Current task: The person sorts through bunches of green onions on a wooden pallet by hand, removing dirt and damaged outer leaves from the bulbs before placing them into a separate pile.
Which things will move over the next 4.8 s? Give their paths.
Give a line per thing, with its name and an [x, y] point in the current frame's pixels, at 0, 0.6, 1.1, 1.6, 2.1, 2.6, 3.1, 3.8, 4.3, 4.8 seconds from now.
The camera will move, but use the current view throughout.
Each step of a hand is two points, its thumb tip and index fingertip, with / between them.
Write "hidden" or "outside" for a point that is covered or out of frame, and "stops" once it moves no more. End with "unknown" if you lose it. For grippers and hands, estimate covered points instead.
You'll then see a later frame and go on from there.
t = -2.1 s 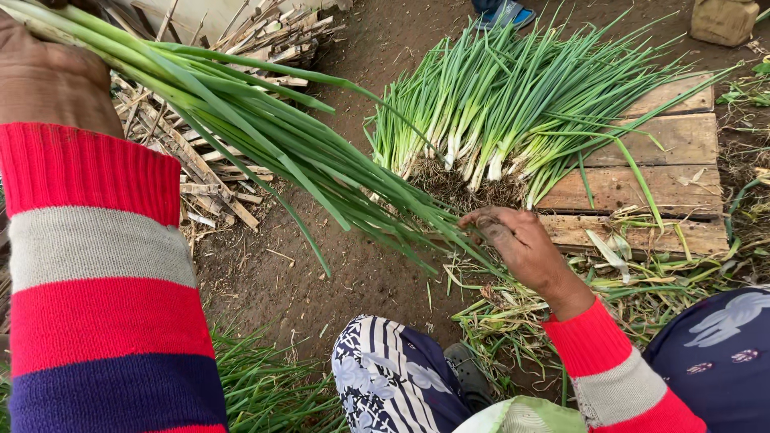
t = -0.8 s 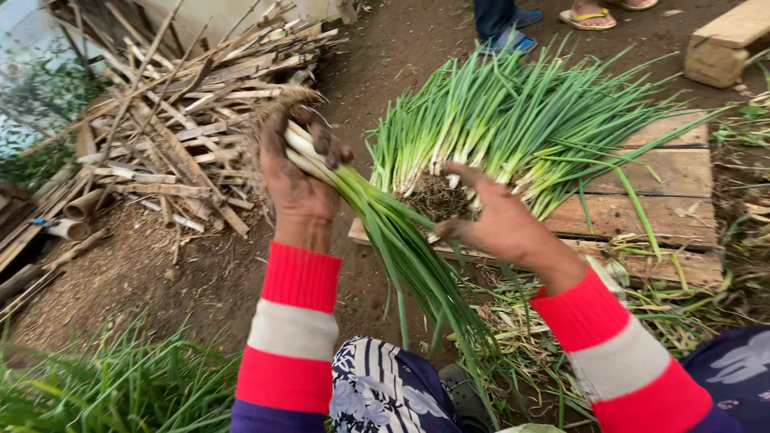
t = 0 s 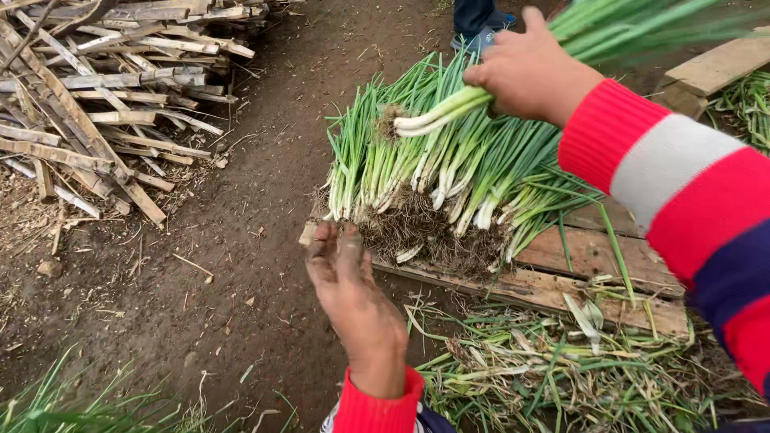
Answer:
peeled green onion bunch: [547, 58] [449, 111] [434, 112] stops
green onion bunch with muddy roots: hidden hidden outside outside outside outside outside [506, 364] [519, 370] [497, 341]
left hand: [345, 242]/[327, 228] [393, 247]/[363, 226] unknown
right hand: [490, 106]/[481, 93] [429, 160]/[408, 138] [645, 352]/[661, 360] outside outside outside outside/[726, 189] [509, 339]/[515, 322] [530, 222]/[518, 232] [551, 197]/[560, 180]

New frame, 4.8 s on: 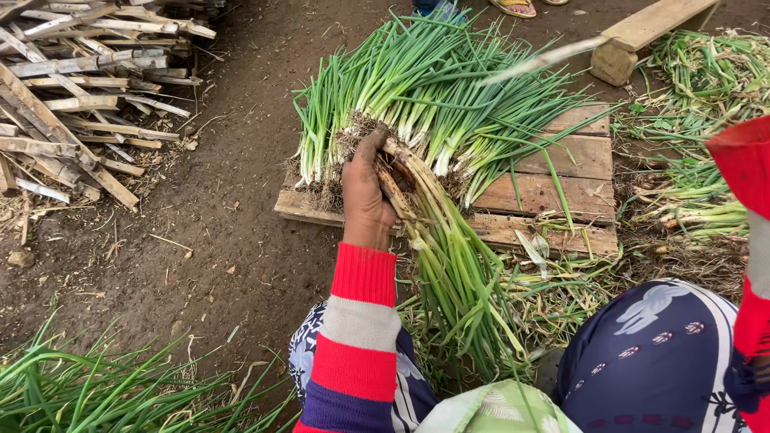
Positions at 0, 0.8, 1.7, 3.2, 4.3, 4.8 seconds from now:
green onion bunch with muddy roots: [448, 241] [476, 248] [471, 244] [481, 236] [509, 260] [477, 258]
left hand: [384, 135]/[386, 138] [462, 132]/[419, 132] [406, 123]/[381, 147] [466, 140]/[404, 141] [517, 211]/[460, 168] [486, 185]/[440, 169]
right hand: [475, 101]/[485, 91] [477, 135]/[480, 145] [470, 232]/[474, 227] [486, 195]/[504, 211] [524, 134]/[531, 163] [646, 69]/[613, 146]

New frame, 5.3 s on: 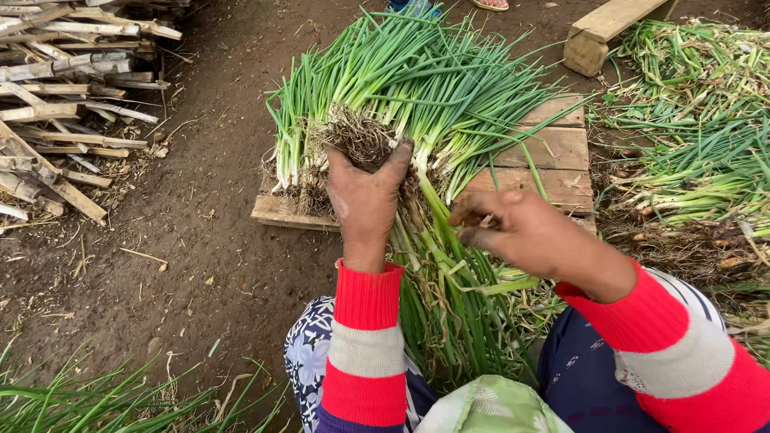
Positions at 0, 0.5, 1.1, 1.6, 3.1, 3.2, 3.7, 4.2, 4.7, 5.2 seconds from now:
green onion bunch with muddy roots: [433, 253] [426, 268] [420, 272] [410, 271] [427, 276] [425, 276] [416, 288] [413, 279] [424, 281] [429, 283]
left hand: [409, 144]/[364, 162] [421, 170]/[382, 180] [397, 147]/[334, 154] [396, 166]/[352, 185] [402, 168]/[349, 179] [396, 163]/[348, 182] [422, 197]/[371, 172] [386, 176]/[360, 200] [403, 181]/[354, 184] [407, 183]/[360, 194]
right hand: [460, 235]/[452, 224] [457, 222]/[445, 227] [427, 266]/[439, 269] [459, 187]/[462, 202] [463, 185]/[457, 192] [441, 216]/[451, 221] [421, 246]/[430, 255] [447, 245]/[447, 252] [430, 221]/[430, 225] [417, 256]/[432, 232]

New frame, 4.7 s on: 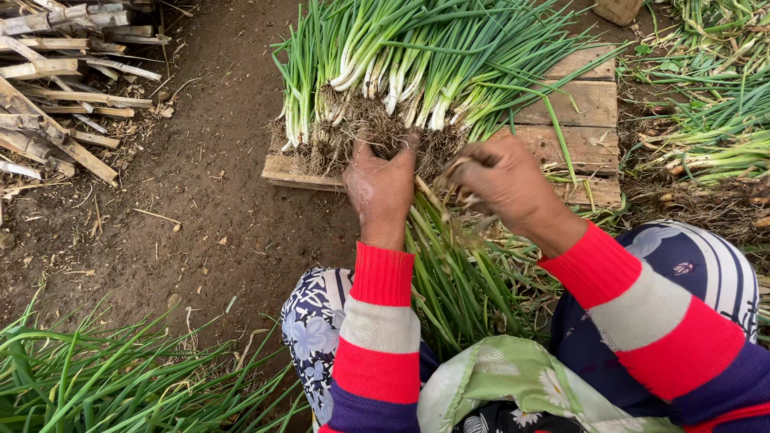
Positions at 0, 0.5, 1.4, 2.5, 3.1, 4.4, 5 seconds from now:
green onion bunch with muddy roots: [443, 235] [447, 237] [461, 238] [436, 232] [428, 239] [441, 230] [427, 209]
left hand: [424, 128]/[370, 133] [428, 129]/[376, 145] [415, 139]/[398, 157] [400, 139]/[383, 137] [399, 153]/[366, 132] [415, 153]/[360, 150] [399, 113]/[382, 101]
right hand: [452, 171]/[452, 175] [437, 208]/[453, 184] [461, 177]/[450, 125] [470, 228]/[474, 213] [449, 241]/[451, 240] [558, 134]/[580, 141] [575, 182]/[560, 182]

